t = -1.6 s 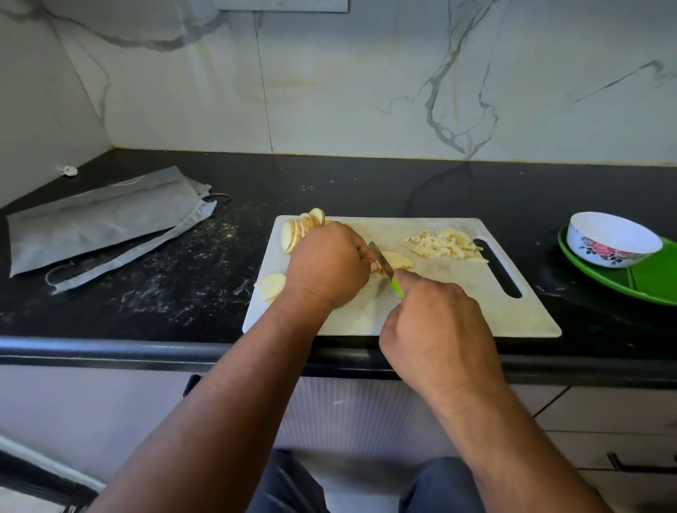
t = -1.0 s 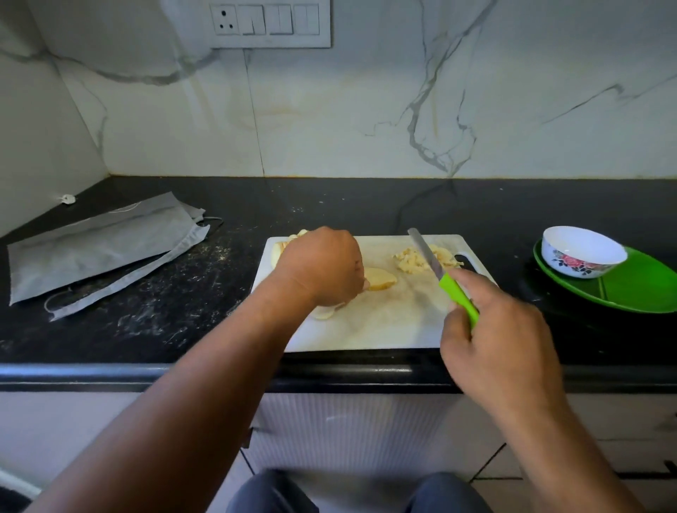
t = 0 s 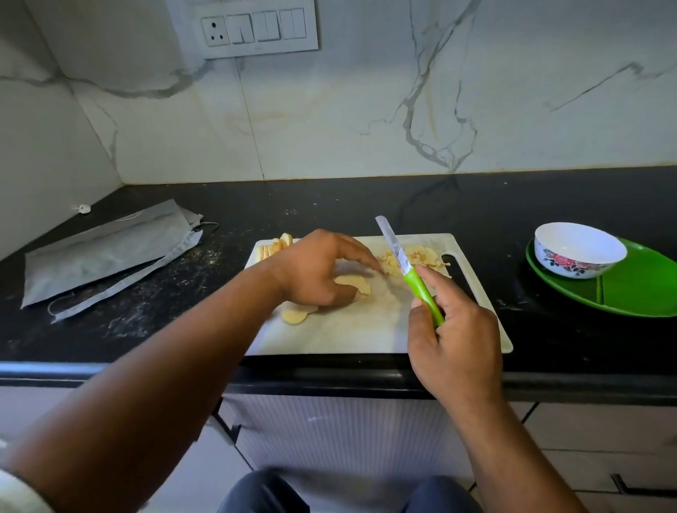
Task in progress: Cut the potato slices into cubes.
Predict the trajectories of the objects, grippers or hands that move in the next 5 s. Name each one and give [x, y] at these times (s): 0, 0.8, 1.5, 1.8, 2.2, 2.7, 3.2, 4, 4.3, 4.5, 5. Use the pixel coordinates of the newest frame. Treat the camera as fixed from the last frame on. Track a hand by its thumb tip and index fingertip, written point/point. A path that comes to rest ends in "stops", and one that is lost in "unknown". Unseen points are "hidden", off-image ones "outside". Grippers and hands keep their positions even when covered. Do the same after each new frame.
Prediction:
green-handled knife: [410, 275] [388, 316] [366, 308] [378, 355] [363, 296] [368, 345] [351, 300] [349, 302] [345, 299] [344, 300] [351, 338]
left hand: [355, 295]/[377, 275] [350, 291]/[349, 269] [362, 288]/[358, 276] [363, 288]/[359, 272] [352, 286]/[352, 279] [353, 287]/[351, 281] [346, 284]/[347, 281] [340, 281]/[344, 280] stops
right hand: [413, 300]/[416, 261] [386, 332]/[390, 282] [359, 330]/[362, 284] [370, 372]/[374, 304] [361, 307]/[363, 268] [359, 361]/[365, 294] [347, 322]/[352, 276] [341, 319]/[346, 275] [336, 316]/[344, 271] [336, 320]/[345, 272] [343, 360]/[353, 294]

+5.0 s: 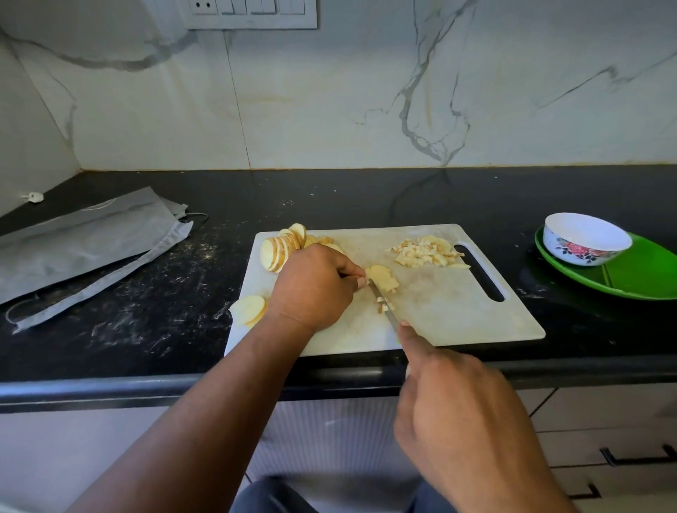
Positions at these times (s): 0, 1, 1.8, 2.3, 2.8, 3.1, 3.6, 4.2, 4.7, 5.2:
green-handled knife: [400, 332] [398, 293] [426, 306] [431, 295] [430, 294] [437, 296] [424, 294] [432, 312] [424, 338] [412, 343]
potato slice: [381, 279] [383, 277] [410, 270] hidden hidden hidden hidden hidden hidden hidden
potato slice: hidden hidden [266, 315] [251, 308] [315, 259] [379, 267] [379, 281] [375, 283] stops
left hand: [360, 272]/[364, 269] [349, 242]/[358, 228] [289, 221]/[305, 210] [264, 318]/[262, 288] [318, 241]/[318, 247] [388, 260]/[380, 242] [378, 274]/[371, 274] [364, 282]/[362, 272] stops
right hand: [393, 357]/[398, 285] [401, 306]/[399, 255] [432, 318]/[423, 271] [440, 313]/[427, 270] [443, 310]/[430, 270] [449, 310]/[436, 268] [429, 304]/[420, 255] [431, 326]/[422, 264] [416, 354]/[414, 285] [401, 361]/[404, 286]

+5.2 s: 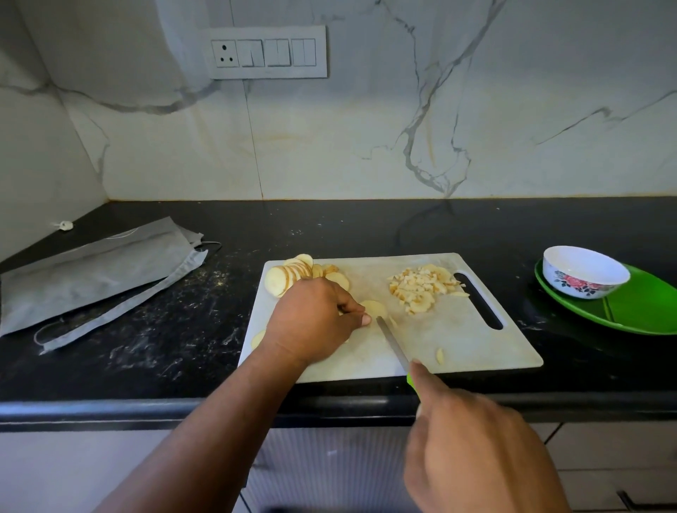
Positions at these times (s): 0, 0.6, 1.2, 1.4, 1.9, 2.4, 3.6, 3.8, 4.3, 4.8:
green-handled knife: [409, 373] [406, 380] [404, 381] [397, 344] [376, 335] [450, 339] [438, 326] [436, 324] [411, 330] [418, 339]
potato slice: [372, 312] [372, 311] [371, 311] [372, 314] [375, 312] [377, 309] [397, 299] [398, 307] stops
left hand: [368, 310]/[362, 305] [362, 310]/[362, 306] [357, 310]/[358, 310] [356, 310]/[359, 310] [357, 309]/[360, 309] [357, 313]/[368, 300] [399, 316]/[381, 281] [385, 319]/[388, 296] [386, 314]/[384, 308] [386, 313]/[382, 304]
right hand: [398, 391]/[402, 318] [393, 402]/[395, 323] [393, 401]/[394, 327] [394, 362]/[395, 301] [371, 357]/[374, 305] [452, 355]/[448, 295] [444, 338]/[433, 289] [438, 332]/[431, 283] [408, 346]/[407, 298] [415, 360]/[415, 303]

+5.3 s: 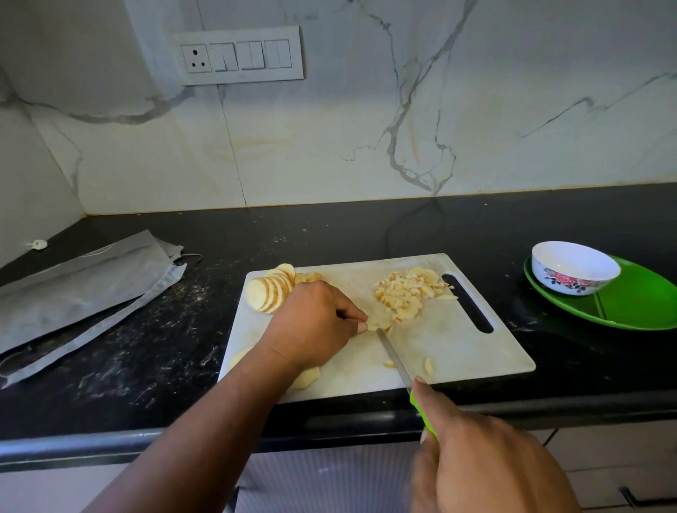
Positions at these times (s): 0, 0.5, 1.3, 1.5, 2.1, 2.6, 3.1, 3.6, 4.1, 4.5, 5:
green-handled knife: [413, 393] [385, 350] [381, 349] [382, 347] [383, 361] [392, 344] [392, 341] [361, 366] [371, 348] [405, 339] [410, 343]
potato slice: hidden hidden hidden hidden hidden hidden hidden [309, 342] [309, 342] [309, 329] [344, 326]
left hand: [363, 318]/[367, 313] [361, 323]/[359, 318] [361, 324]/[361, 312] [359, 321]/[361, 313] [351, 315]/[361, 321] [381, 307]/[368, 314] [365, 291]/[362, 305] [326, 261]/[335, 264] [293, 290]/[294, 287] [322, 342]/[334, 308] [350, 337]/[355, 316]
right hand: [396, 414]/[398, 336] [383, 366]/[380, 313] [377, 368]/[380, 308] [377, 367]/[380, 305] [378, 396]/[381, 321] [393, 356]/[391, 306] [394, 356]/[389, 310] [360, 377]/[361, 328] [373, 362]/[365, 319] [405, 356]/[396, 318] [414, 360]/[404, 311]

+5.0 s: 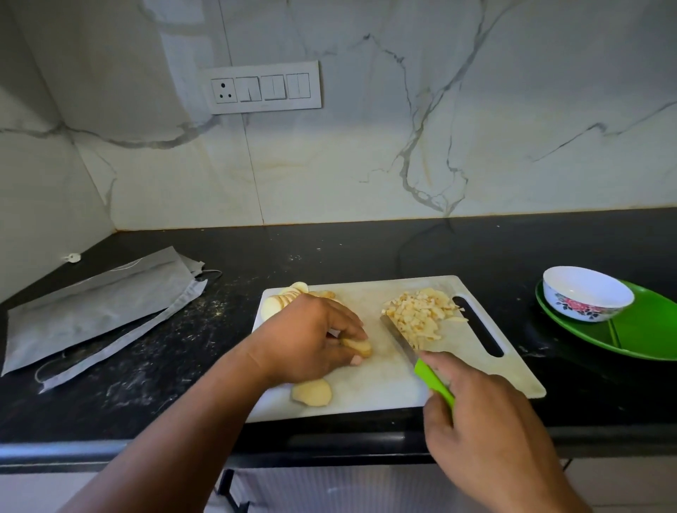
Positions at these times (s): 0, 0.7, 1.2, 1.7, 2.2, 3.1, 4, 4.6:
green-handled knife: [419, 365] [406, 362] [406, 362] [408, 362] [408, 359] [394, 362] [401, 398] [398, 399]
potato slice: [355, 346] [365, 340] [371, 340] [367, 339] [374, 337] [371, 340] stops
potato slice: hidden hidden [368, 332] [321, 321] hidden hidden hidden hidden
left hand: [360, 357]/[366, 336] [377, 344]/[388, 320] [373, 344]/[369, 326] [321, 309]/[318, 307] [380, 338]/[376, 327] [365, 339]/[368, 331] [365, 339]/[364, 331] [360, 338]/[361, 333]
right hand: [423, 382]/[413, 334] [407, 381]/[399, 333] [404, 380]/[398, 335] [407, 379]/[403, 334] [409, 369]/[401, 321] [393, 383]/[390, 339] [383, 412]/[386, 338] [382, 413]/[391, 339]

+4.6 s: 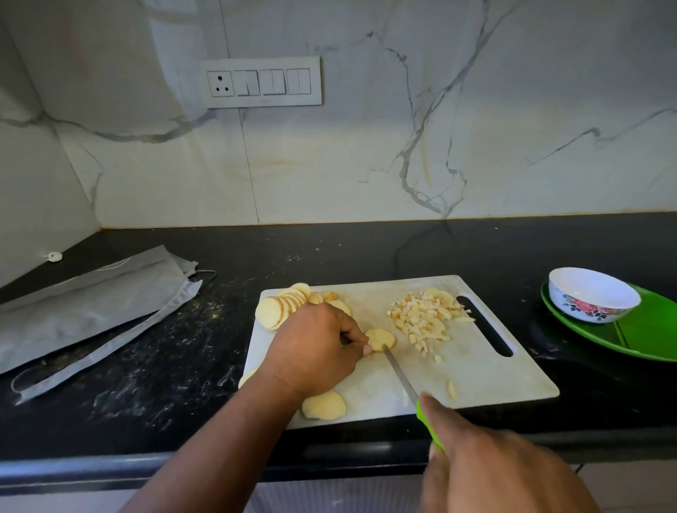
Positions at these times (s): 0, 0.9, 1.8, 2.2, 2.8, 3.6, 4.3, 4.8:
green-handled knife: [419, 405] [386, 369] [382, 364] [424, 403] [482, 369] [444, 382] [419, 371] [421, 358]
potato slice: [379, 340] [382, 339] [381, 339] [381, 340] [400, 338] [390, 345] [386, 344] [380, 344]
left hand: [368, 341]/[369, 335] [365, 342]/[370, 337] [360, 336]/[366, 338] [360, 337]/[365, 335] [399, 327]/[371, 318] [396, 349]/[372, 320] [378, 344]/[368, 332] [390, 348]/[380, 324]
right hand: [402, 420]/[408, 342] [385, 403]/[384, 338] [381, 392]/[380, 338] [413, 414]/[415, 341] [483, 393]/[476, 324] [443, 400]/[438, 339] [418, 390]/[415, 332] [424, 372]/[417, 313]

